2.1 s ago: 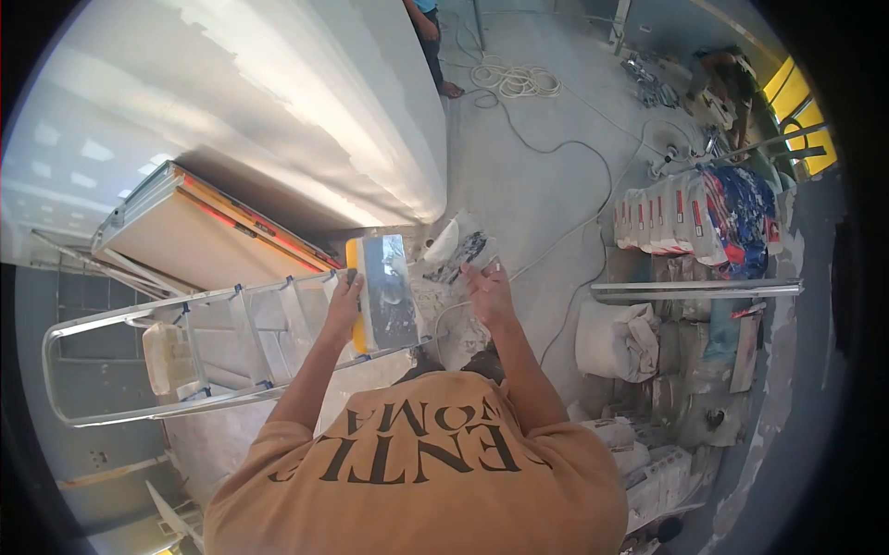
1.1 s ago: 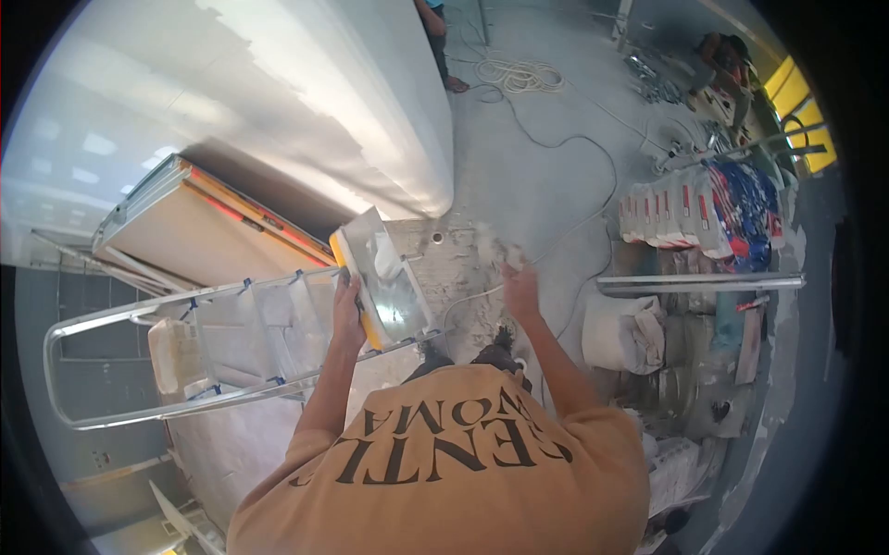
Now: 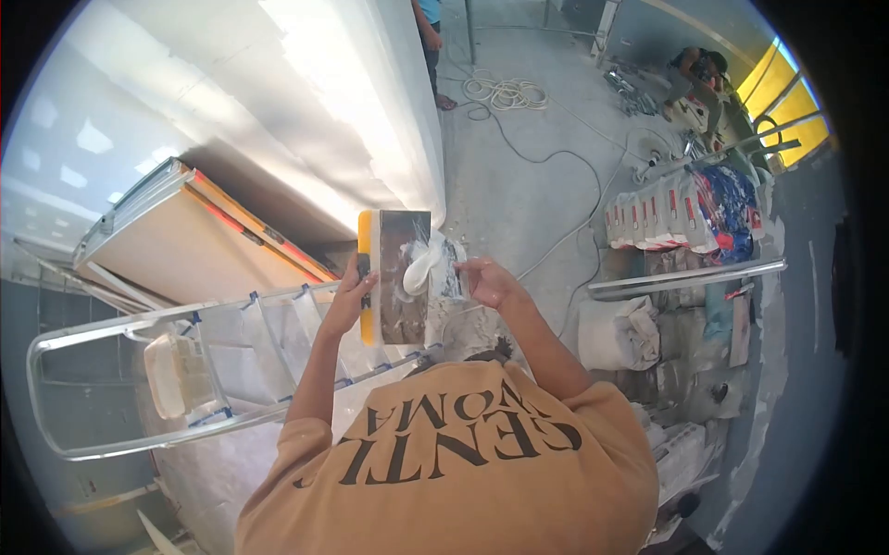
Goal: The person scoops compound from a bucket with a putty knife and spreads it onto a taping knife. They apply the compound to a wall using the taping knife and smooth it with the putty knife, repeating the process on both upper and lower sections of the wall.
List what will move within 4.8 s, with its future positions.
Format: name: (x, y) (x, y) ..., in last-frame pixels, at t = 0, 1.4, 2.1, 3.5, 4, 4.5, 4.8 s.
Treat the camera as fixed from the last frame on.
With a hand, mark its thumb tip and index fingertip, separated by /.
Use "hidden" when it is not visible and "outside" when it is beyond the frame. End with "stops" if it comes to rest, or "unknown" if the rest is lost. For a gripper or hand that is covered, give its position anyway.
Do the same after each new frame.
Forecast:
wide taping knife with yellow handle: (394, 277) (341, 253) (299, 294) (353, 258) (357, 243) (337, 244) (334, 245)
small compound-smeared putty knife: (447, 268) (433, 120) (398, 159) (431, 112) (424, 138) (419, 84) (415, 93)
left hand: (373, 273)/(366, 249) (332, 249)/(342, 244) (291, 292)/(301, 282) (341, 253)/(346, 252) (344, 241)/(355, 243) (323, 237)/(336, 237) (318, 239)/(332, 238)
right hand: (457, 264)/(447, 259) (438, 128)/(435, 118) (398, 176)/(405, 156) (440, 125)/(434, 112) (430, 154)/(428, 136) (423, 105)/(423, 82) (421, 107)/(418, 87)

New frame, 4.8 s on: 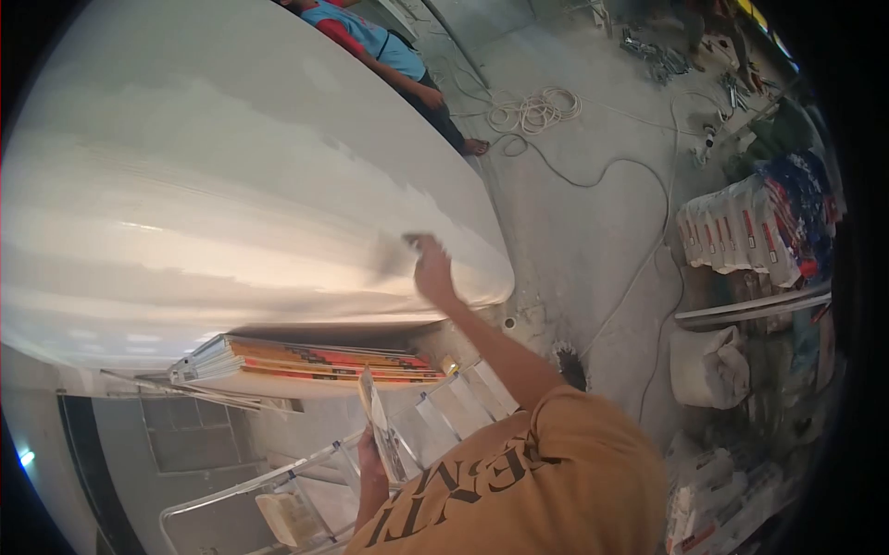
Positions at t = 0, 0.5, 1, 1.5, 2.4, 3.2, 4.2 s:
wide taping knife with yellow handle: (382, 426) (390, 442) (376, 436) (353, 465) (473, 470) (493, 457) (423, 452)
small compound-smeared putty knife: (410, 241) (398, 232) (468, 356) (405, 464) (514, 427) (535, 438) (472, 408)
left hand: (366, 426)/(379, 419) (375, 443)/(386, 438) (362, 438)/(373, 430) (341, 478)/(340, 464) (454, 473)/(446, 456) (472, 459)/(481, 441) (406, 450)/(404, 435)
right hand: (423, 255)/(410, 232) (422, 246)/(404, 225) (475, 368)/(471, 354) (411, 470)/(403, 456) (524, 442)/(520, 415) (557, 444)/(527, 449) (485, 424)/(482, 404)

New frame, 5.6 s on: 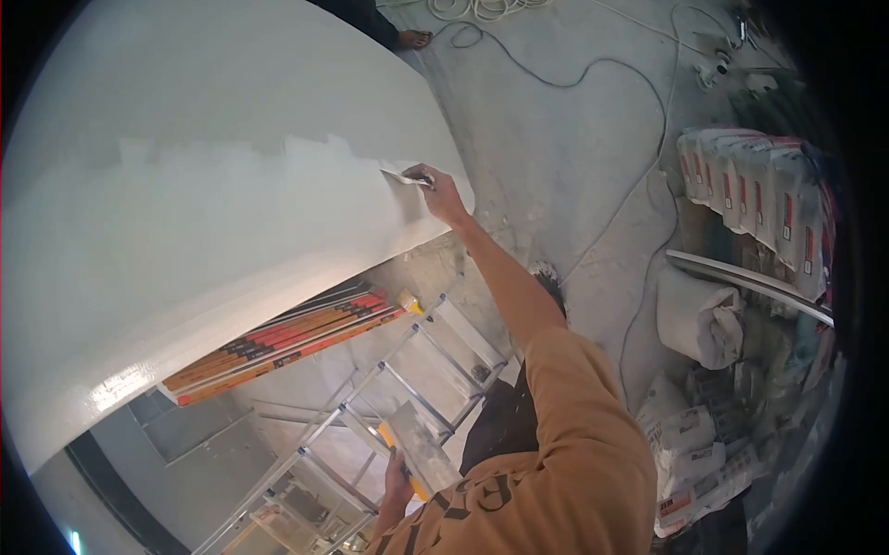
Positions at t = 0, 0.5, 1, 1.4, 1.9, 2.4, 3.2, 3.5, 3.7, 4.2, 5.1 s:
wide taping knife with yellow handle: (418, 450) (399, 465) (401, 481) (408, 471) (411, 463) (404, 458) (393, 471) (390, 461) (380, 456) (382, 458) (380, 464)
small compound-smeared putty knife: (407, 178) (409, 251) (422, 263) (385, 285) (409, 152) (423, 227) (406, 253) (379, 288) (393, 270) (386, 269) (375, 274)
left hand: (400, 453)/(403, 443) (383, 464)/(385, 452) (384, 482)/(386, 470) (391, 475)/(392, 463) (396, 466)/(398, 454) (387, 461)/(390, 449) (377, 474)/(379, 462) (375, 468)/(377, 455) (366, 462)/(366, 447) (367, 466)/(367, 453) (362, 472)/(362, 457)
right hand: (416, 185)/(408, 175) (414, 266)/(408, 244) (412, 273)/(416, 253) (398, 297)/(393, 273) (427, 156)/(407, 149) (426, 236)/(410, 219) (407, 276)/(400, 247) (388, 304)/(379, 279) (394, 293)/(386, 268) (393, 290)/(379, 266) (384, 292)/(372, 267)

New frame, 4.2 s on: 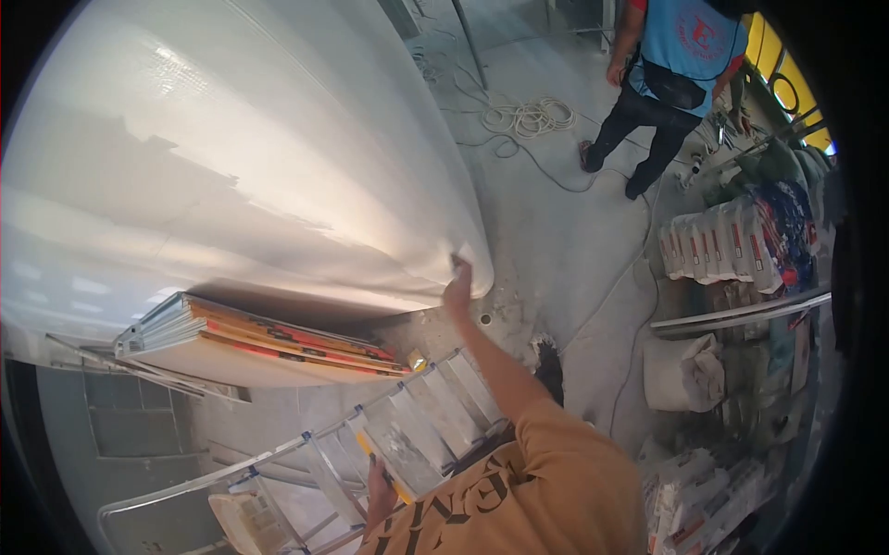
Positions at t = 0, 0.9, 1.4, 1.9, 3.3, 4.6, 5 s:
wide taping knife with yellow handle: (397, 455) (394, 460) (409, 409) (389, 380) (427, 435) (412, 475) (433, 461)
small compound-smeared putty knife: (456, 259) (450, 257) (422, 397) (485, 343) (486, 223) (489, 255) (479, 221)
left hand: (380, 460)/(381, 450) (375, 464)/(375, 452) (393, 406)/(405, 395) (374, 387)/(383, 370) (414, 430)/(409, 426) (400, 474)/(396, 468) (420, 459)/(414, 454)
right hand: (455, 279)/(452, 255) (451, 276)/(451, 248) (441, 404)/(412, 403) (497, 364)/(471, 351) (491, 228)/(486, 221) (486, 264)/(486, 250) (484, 231)/(475, 219)

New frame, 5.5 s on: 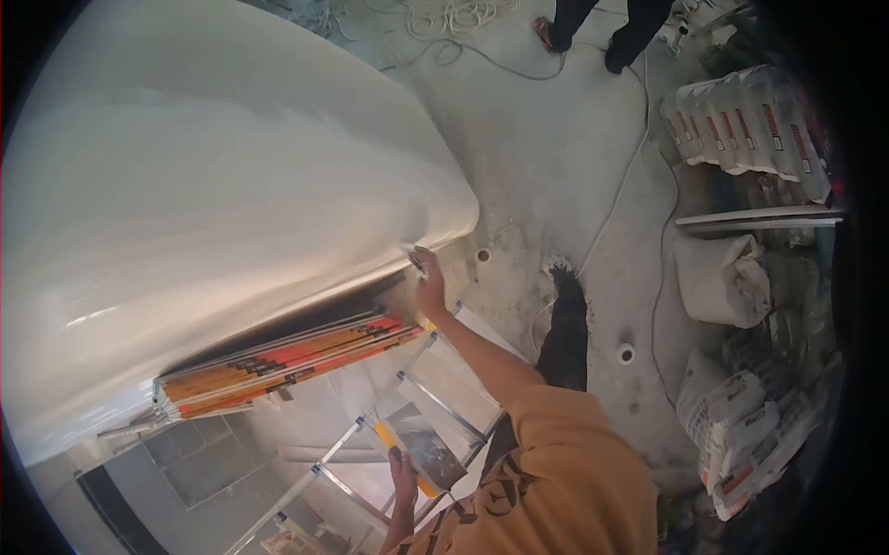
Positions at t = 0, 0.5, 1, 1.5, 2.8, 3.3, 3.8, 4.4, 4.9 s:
wide taping knife with yellow handle: (421, 451) (428, 463) (428, 436) (424, 451) (447, 480) (452, 472) (444, 473) (404, 498) (402, 519)
small compound-smeared putty knife: (415, 259) (422, 172) (408, 254) (424, 163) (424, 155) (418, 249) (403, 268) (404, 533) (439, 500)
left hand: (405, 455)/(401, 447) (411, 467)/(407, 459) (410, 441)/(404, 432) (407, 451)/(402, 443) (430, 487)/(429, 479) (434, 483)/(430, 474) (428, 481)/(422, 472) (387, 505)/(391, 484) (388, 528)/(389, 508)
right hand: (425, 272)/(415, 248) (434, 184)/(411, 172) (417, 272)/(407, 245) (441, 169)/(424, 157) (436, 162)/(419, 152) (424, 262)/(409, 242) (403, 279)/(394, 258) (440, 535)/(411, 547) (474, 502)/(435, 515)

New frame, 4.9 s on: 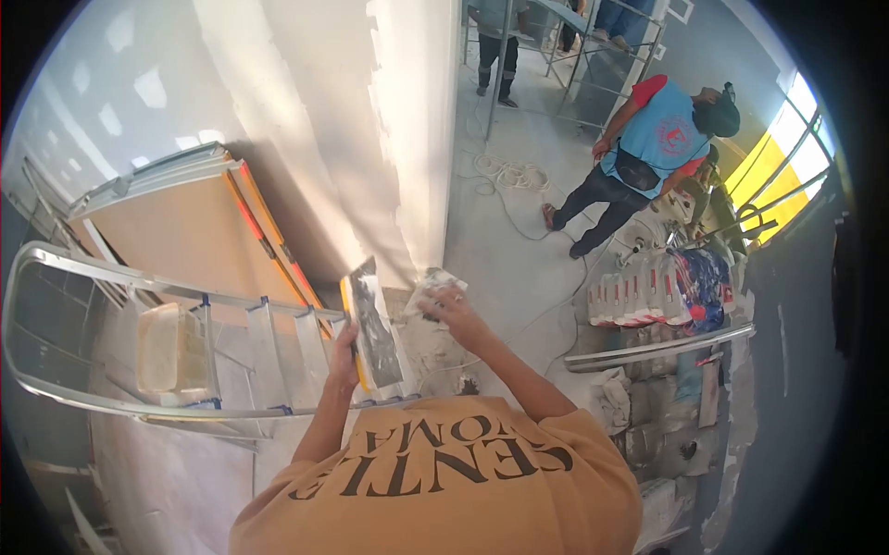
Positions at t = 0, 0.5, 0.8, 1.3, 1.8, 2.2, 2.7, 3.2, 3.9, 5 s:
wide taping knife with yellow handle: (371, 325) (359, 290) (374, 299) (335, 365) (375, 379) (372, 383) (350, 384) (351, 400) (357, 392) (337, 402)
small compound-smeared putty knife: (435, 293) (418, 322) (399, 305) (415, 306) (422, 276) (417, 266) (416, 245) (414, 277) (415, 265) (410, 259)
left hand: (356, 325)/(366, 312) (346, 303)/(327, 286) (358, 327)/(348, 313) (324, 365)/(316, 361) (364, 381)/(356, 382) (361, 384)/(351, 388) (339, 383)/(331, 385) (339, 401)/(327, 406) (346, 393)/(333, 399) (321, 404)/(310, 402)
right hand: (443, 319)/(420, 308) (433, 320)/(426, 306) (409, 305)/(405, 290) (420, 309)/(421, 299) (425, 277)/(426, 275) (422, 268)/(422, 266) (420, 247)/(421, 245) (416, 276)/(418, 274) (417, 265)/(416, 263) (413, 257)/(415, 254)

